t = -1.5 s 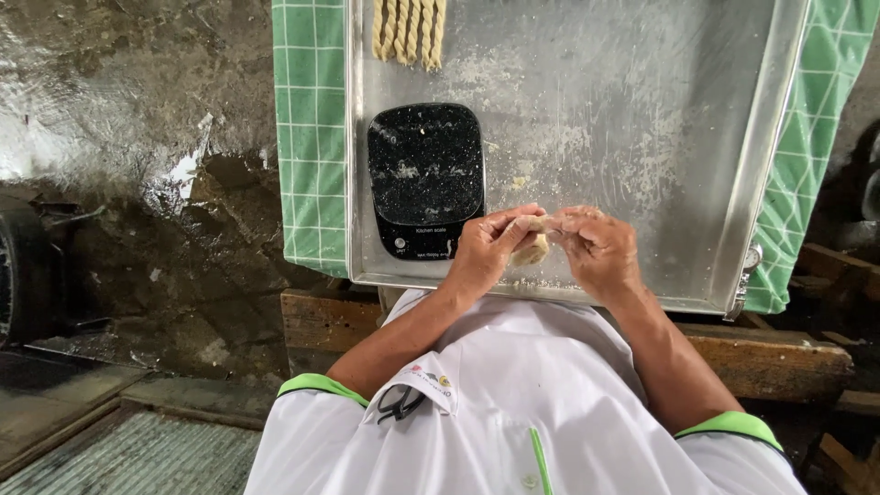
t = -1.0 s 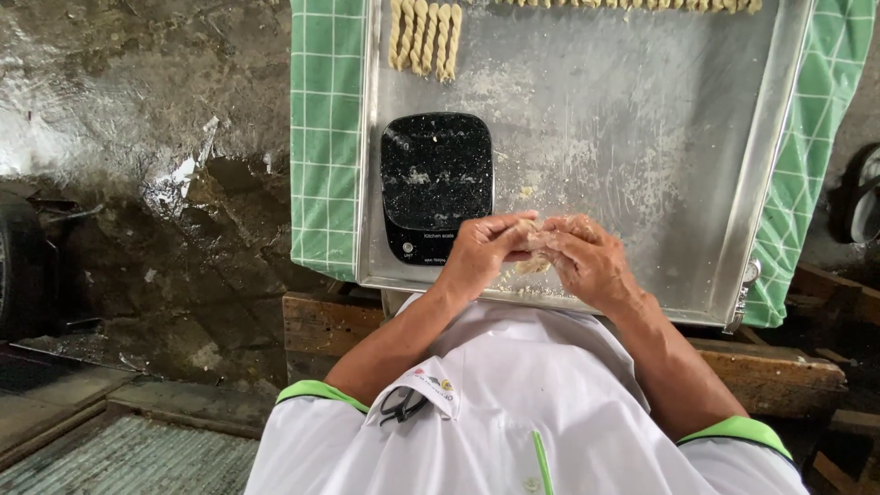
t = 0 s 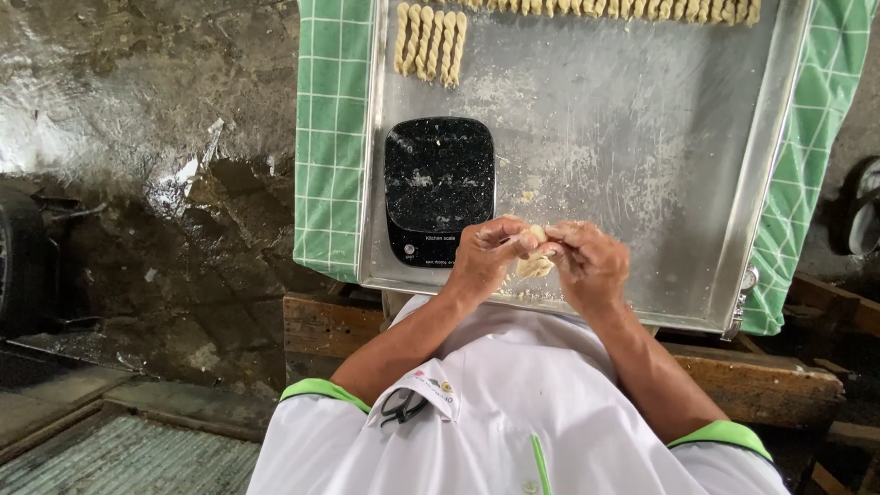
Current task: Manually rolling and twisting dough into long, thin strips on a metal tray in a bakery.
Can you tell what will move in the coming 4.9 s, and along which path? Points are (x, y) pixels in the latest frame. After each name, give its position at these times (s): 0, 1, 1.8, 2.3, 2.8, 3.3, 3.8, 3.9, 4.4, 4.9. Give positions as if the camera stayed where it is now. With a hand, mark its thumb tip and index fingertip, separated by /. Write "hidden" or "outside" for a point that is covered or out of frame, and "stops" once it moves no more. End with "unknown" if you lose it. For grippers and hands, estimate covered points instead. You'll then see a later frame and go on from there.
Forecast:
small piece of pale dough: (536, 235) (552, 238) (544, 235) (548, 221) (549, 230) (544, 233) (541, 249) (541, 246) (533, 240) (535, 248)
left hand: (540, 240)/(536, 237) (539, 242)/(541, 227) (539, 222)/(547, 229) (540, 233)/(543, 232) (532, 238)/(545, 234) (538, 245)/(535, 237) (525, 237)/(539, 252) (523, 238)/(544, 257) (529, 249)/(529, 226) (525, 236)/(537, 257)
right hand: (542, 252)/(549, 235) (552, 251)/(561, 254) (533, 244)/(549, 222) (560, 241)/(557, 212) (551, 241)/(555, 220) (543, 240)/(545, 229) (530, 269)/(543, 239) (537, 262)/(553, 245) (546, 235)/(549, 233) (533, 253)/(539, 235)

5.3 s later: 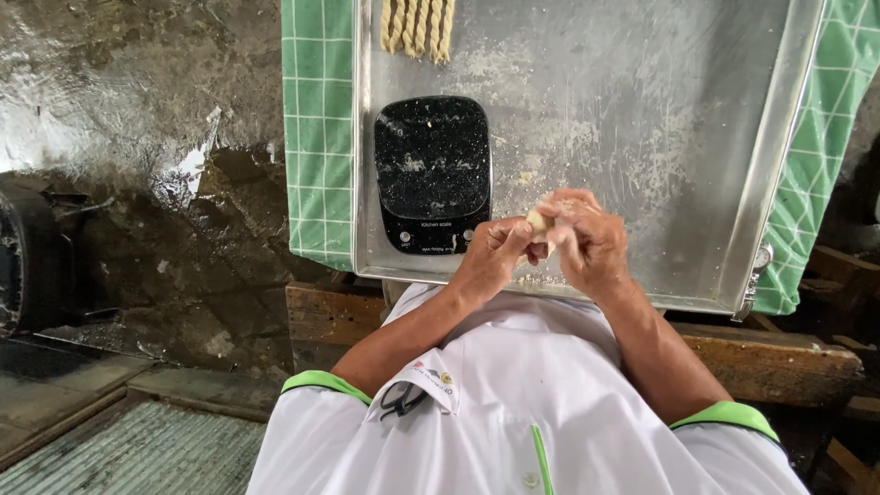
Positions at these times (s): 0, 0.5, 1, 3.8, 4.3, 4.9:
small piece of pale dough: (539, 220) (545, 219) (595, 201) hidden hidden hidden
left hand: (530, 224)/(539, 251) (537, 228)/(536, 214) (517, 206)/(522, 192) (509, 225)/(581, 154) (465, 264)/(512, 162) (366, 101)/(351, 58)
right hand: (535, 251)/(537, 212) (548, 230)/(559, 212) (594, 192)/(585, 186) (652, 122)/(653, 86) (532, 268)/(587, 127) (618, 185)/(605, 174)

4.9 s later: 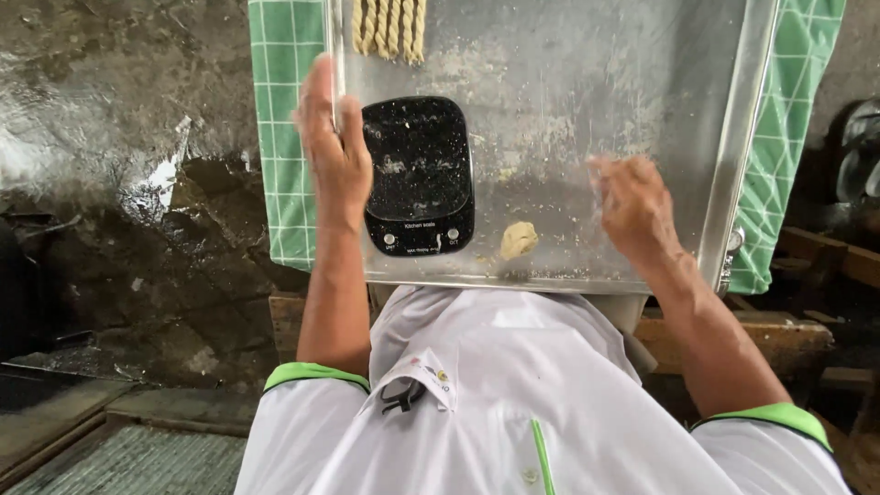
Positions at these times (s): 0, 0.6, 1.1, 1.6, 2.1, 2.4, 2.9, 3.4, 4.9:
small piece of pale dough: hidden (592, 152) (588, 137) (584, 122) (581, 107) (584, 171) (575, 91) (584, 160) (578, 177)
left hand: (348, 107)/(331, 65) (359, 110)/(326, 89) stops
right hand: (599, 180)/(586, 170) (570, 141)/(584, 31) (533, 169)/(551, 112) (532, 152)/(555, 92) (537, 38)/outside (529, 183)/(553, 129) (536, 35)/outside (550, 176)/(561, 127) (533, 184)/(549, 135)

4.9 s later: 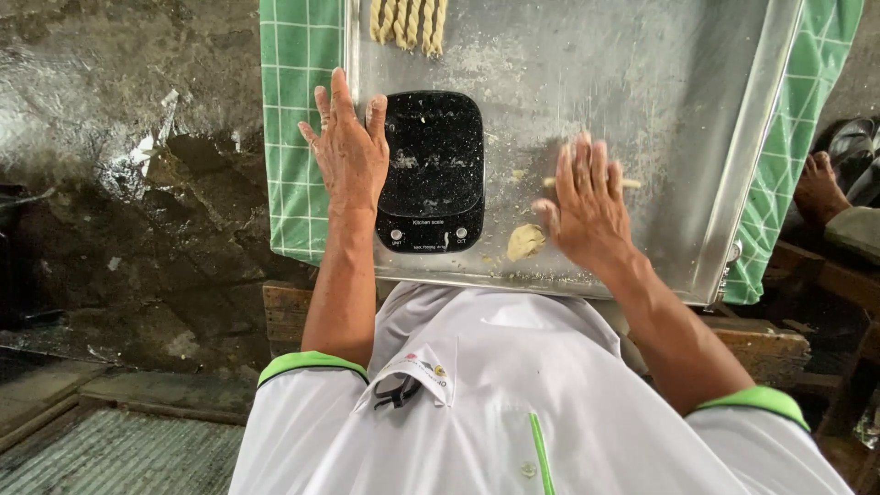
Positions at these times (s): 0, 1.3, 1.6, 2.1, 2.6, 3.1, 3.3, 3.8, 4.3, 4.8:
small piece of pale dough: (593, 183) (597, 138) (597, 155) (598, 167) (603, 152) (605, 133) (609, 119) stops
right hand: (548, 187)/(566, 138) (571, 106)/(601, 53) (573, 129)/(602, 81) (551, 215)/(595, 162) (568, 199)/(619, 144) (552, 166)/(596, 107) (550, 152)/(598, 93) (519, 162)/(561, 99) (535, 157)/(580, 93) (571, 160)/(620, 106)

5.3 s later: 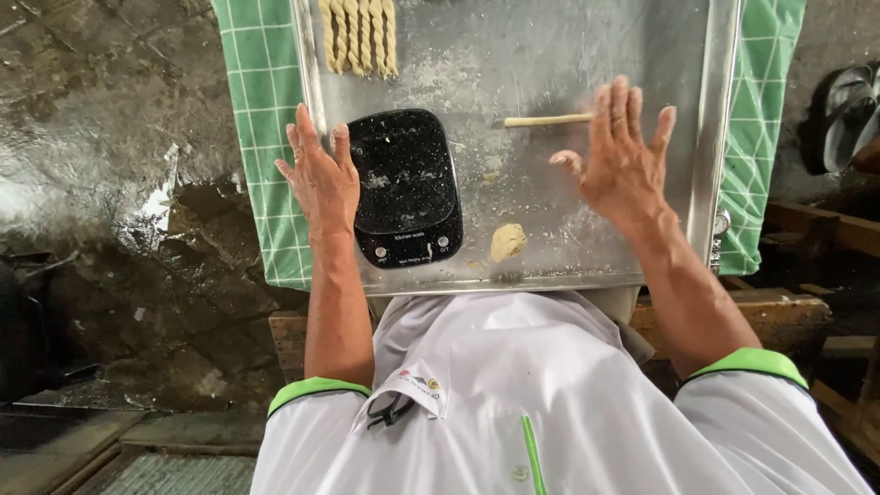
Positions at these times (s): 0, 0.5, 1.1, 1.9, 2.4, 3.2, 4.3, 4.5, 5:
small piece of pale dough: (571, 118) (569, 121) (569, 94) (562, 116) (553, 125) (553, 125) (553, 116) (550, 127) (541, 136)
left hand: (340, 124)/(300, 107) (341, 127)/(297, 107) (341, 128)/(298, 108) (344, 127)/(299, 107) (441, 151)/(415, 106) (455, 203)/(449, 169) (511, 146)/(524, 99) (497, 185)/(516, 133) (492, 200)/(514, 143)
right hand: (555, 150)/(598, 94) (557, 156)/(602, 96) (489, 147)/(517, 76) (471, 188)/(498, 118) (604, 163)/(610, 130) (575, 215)/(567, 208) (540, 147)/(574, 91) (540, 185)/(574, 132) (542, 168)/(561, 123)

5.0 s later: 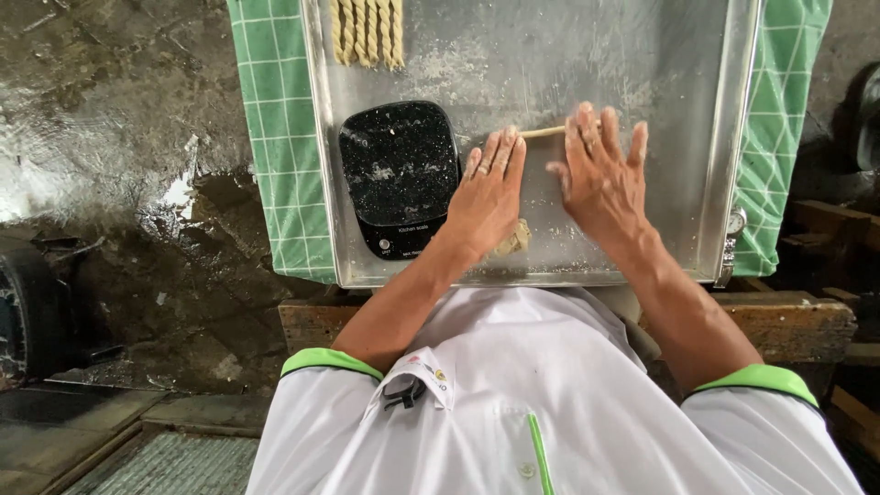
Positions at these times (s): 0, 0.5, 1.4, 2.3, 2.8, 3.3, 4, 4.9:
small piece of pale dough: (547, 131) (549, 129) (575, 136) (537, 102) (516, 114) (507, 118) (508, 128) (510, 139)
left hand: (497, 195)/(521, 137) (496, 189)/(523, 131) (557, 132)/(547, 138) (542, 90)/(539, 89) (521, 87)/(517, 92) (512, 96)/(509, 90) (498, 110)/(496, 104) (487, 127)/(487, 109)
right hand: (548, 163)/(569, 117) (547, 174)/(572, 122) (595, 153)/(590, 123) (522, 125)/(540, 96) (502, 113)/(514, 97) (510, 117)/(510, 113) (518, 127)/(508, 115) (521, 135)/(512, 125)

